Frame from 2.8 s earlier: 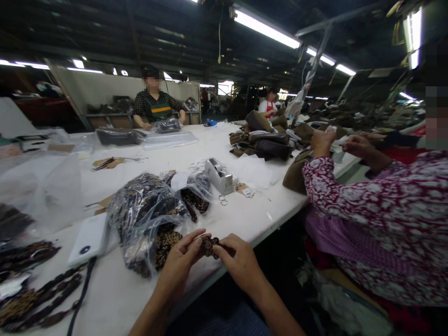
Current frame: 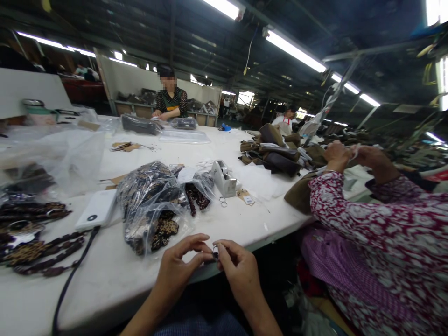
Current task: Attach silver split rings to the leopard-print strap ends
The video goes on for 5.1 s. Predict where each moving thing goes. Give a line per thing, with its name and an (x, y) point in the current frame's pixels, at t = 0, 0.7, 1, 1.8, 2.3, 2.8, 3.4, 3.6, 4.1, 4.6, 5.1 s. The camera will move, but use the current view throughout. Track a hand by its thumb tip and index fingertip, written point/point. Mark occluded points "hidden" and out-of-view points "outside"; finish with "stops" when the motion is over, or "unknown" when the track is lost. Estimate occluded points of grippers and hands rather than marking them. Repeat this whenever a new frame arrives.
leopard-print flower charm: (212, 260) (208, 262) (224, 250) (225, 244) (222, 258) hidden hidden hidden hidden hidden hidden
silver split ring: (216, 251) (213, 253) (222, 245) (230, 238) (220, 243) (213, 261) (40, 208) hidden hidden hidden hidden
dark brown braided strap: hidden hidden hidden hidden (211, 266) (203, 281) (95, 228) hidden hidden hidden hidden
leopard-print flower charm: hidden hidden hidden hidden hidden hidden hidden hidden hidden (194, 233) (206, 255)
silver split ring: (224, 204) (224, 204) (224, 204) (224, 204) (224, 204) (224, 204) (224, 204) (224, 204) (224, 204) (206, 248) (210, 268)
left hand: (208, 254)/(207, 240) (212, 253)/(210, 242) (213, 225)/(216, 223) (192, 199)/(192, 197) (214, 246)/(217, 247) (208, 260)/(207, 258) (74, 224)/(78, 207) unknown
right hand: (219, 246)/(212, 245) (216, 254)/(208, 242) (226, 245)/(226, 227) (232, 237)/(226, 235) (225, 238)/(219, 240) (214, 259)/(212, 244) (211, 256)/(212, 232) (224, 234)/(220, 227) (223, 204)/(222, 202) (210, 240)/(203, 242) (211, 267)/(204, 274)

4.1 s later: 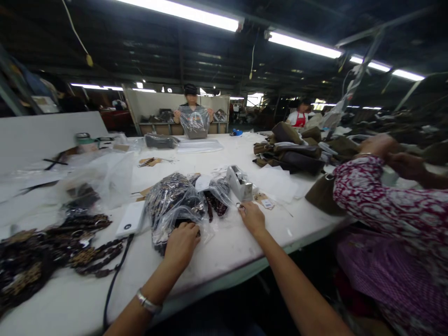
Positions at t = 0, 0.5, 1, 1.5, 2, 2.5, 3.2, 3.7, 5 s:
leopard-print flower charm: hidden (213, 239) (226, 261) (224, 277) (210, 264) (230, 279) (226, 276) (223, 274) hidden
silver split ring: (241, 209) (226, 254) (231, 274) (231, 290) (237, 269) (240, 262) (232, 263) (235, 269) (236, 271)
left hand: (197, 237)/(201, 236) (209, 230)/(212, 227) (226, 261)/(226, 253) (223, 263)/(224, 266) (217, 259)/(217, 267) (228, 267)/(229, 272) (224, 273)/(229, 268) (223, 274)/(223, 280) (234, 274)/(235, 280)
right hand: (240, 209)/(239, 207) (229, 246)/(223, 248) (232, 273)/(225, 280) (231, 282)/(225, 291) (236, 262)/(234, 267) (240, 258)/(237, 254) (237, 266)/(229, 260) (237, 262)/(234, 260) (238, 261)/(237, 267)

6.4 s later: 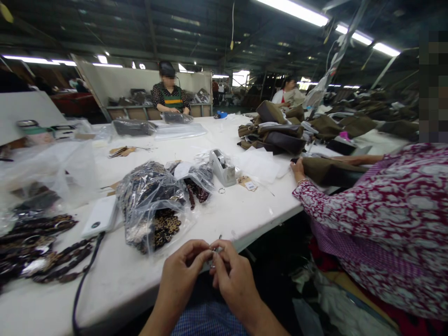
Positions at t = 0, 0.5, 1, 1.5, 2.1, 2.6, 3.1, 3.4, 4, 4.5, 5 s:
leopard-print flower charm: (218, 263) (220, 263) (225, 263) (220, 263) (214, 273) (172, 262) hidden hidden hidden hidden hidden
silver split ring: (214, 254) (220, 251) (224, 252) (219, 245) (216, 258) hidden hidden hidden hidden hidden hidden
dark brown braided strap: hidden hidden (185, 203) (212, 258) (210, 275) (178, 265) hidden hidden hidden hidden hidden
silver split ring: (222, 190) (222, 190) (222, 190) (222, 190) (222, 190) (222, 190) (222, 190) (222, 195) (224, 207) (219, 222) (212, 242)
left hand: (211, 254)/(211, 253) (196, 208)/(192, 211) (188, 203)/(189, 200) (207, 243)/(210, 241) (213, 256)/(214, 254) (158, 251)/(163, 239) (115, 219)/(113, 204) (176, 229)/(183, 225) (173, 222)/(179, 219) (198, 242)/(196, 232) (191, 242)/(192, 239)
right hand: (215, 254)/(210, 252) (224, 243)/(218, 238) (227, 245)/(222, 239) (223, 236)/(220, 238) (219, 249)/(216, 254) (200, 264)/(202, 235) (226, 217)/(222, 212) (217, 191)/(217, 187) (223, 206)/(221, 206) (208, 248)/(203, 251) (206, 253)/(202, 256)

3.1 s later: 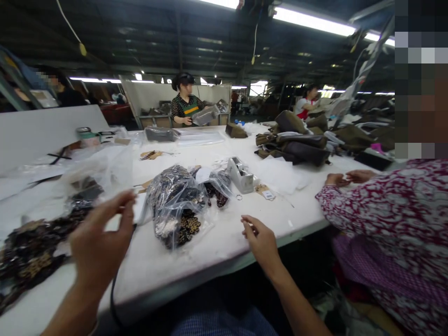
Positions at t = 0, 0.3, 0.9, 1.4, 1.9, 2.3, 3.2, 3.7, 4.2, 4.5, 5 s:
leopard-print flower charm: hidden hidden hidden (224, 243) (221, 247) (218, 250) (224, 270) (216, 272) (222, 264) stops
silver split ring: (239, 197) (240, 201) (244, 212) (239, 226) (233, 244) (226, 263) (231, 247) (228, 248) (225, 256) (230, 250) (230, 250)
left hand: (156, 211)/(155, 198) (198, 228)/(204, 225) (196, 221)/(201, 219) (220, 241)/(218, 232) (215, 241)/(214, 238) (210, 240)/(207, 233) (225, 253)/(224, 246) (223, 251)/(224, 246) (221, 256)/(226, 253) (218, 249)/(218, 246) (223, 258)/(225, 256)
right hand: (246, 222)/(242, 216) (236, 196)/(236, 192) (243, 211)/(240, 211) (229, 248)/(225, 250) (228, 253)/(224, 255) (223, 255)/(221, 258) (233, 241)/(231, 245) (232, 246)/(224, 242) (228, 249)/(223, 251) (233, 242)/(231, 247) (233, 241)/(228, 243)

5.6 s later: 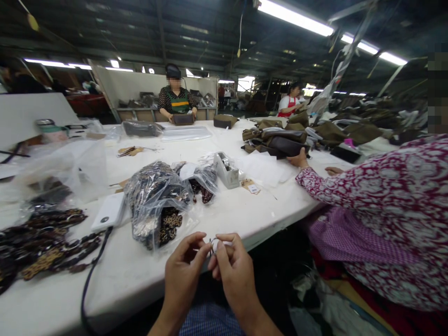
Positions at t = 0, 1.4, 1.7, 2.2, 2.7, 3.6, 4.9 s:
silver split ring: (215, 246) (217, 232) (217, 243) (206, 243) hidden hidden hidden
dark brown braided strap: hidden (209, 258) (208, 262) (206, 264) outside hidden hidden
left hand: (209, 244)/(204, 237) (208, 240)/(212, 239) (212, 244)/(216, 243) (206, 248)/(208, 244) outside (185, 222)/(188, 221) (217, 213)/(221, 217)
right hand: (218, 241)/(216, 242) (221, 227)/(219, 227) (219, 234)/(215, 237) (211, 251)/(208, 242) (217, 237)/(218, 221) (209, 207)/(206, 199) (221, 197)/(215, 196)

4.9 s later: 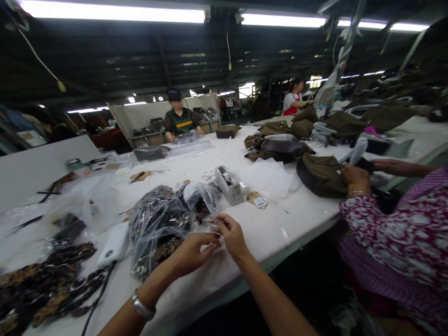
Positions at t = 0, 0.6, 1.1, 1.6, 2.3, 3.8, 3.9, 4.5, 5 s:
silver split ring: hidden hidden (214, 265) (212, 269) (202, 277) (207, 276) (208, 276) (211, 276) (198, 291)
left hand: (214, 241)/(221, 244) (228, 246)/(225, 230) (190, 259)/(198, 246) (201, 278)/(206, 267) (195, 282)/(200, 273) (193, 280)/(199, 270) (197, 281)/(203, 274) (186, 261)/(192, 249) (197, 262)/(200, 248)
right hand: (219, 220)/(214, 220) (231, 220)/(226, 216) (220, 261)/(214, 253) (215, 265)/(215, 266) (206, 271)/(205, 269) (208, 275)/(211, 268) (208, 275)/(210, 268) (212, 271)/(212, 274) (200, 283)/(197, 285)

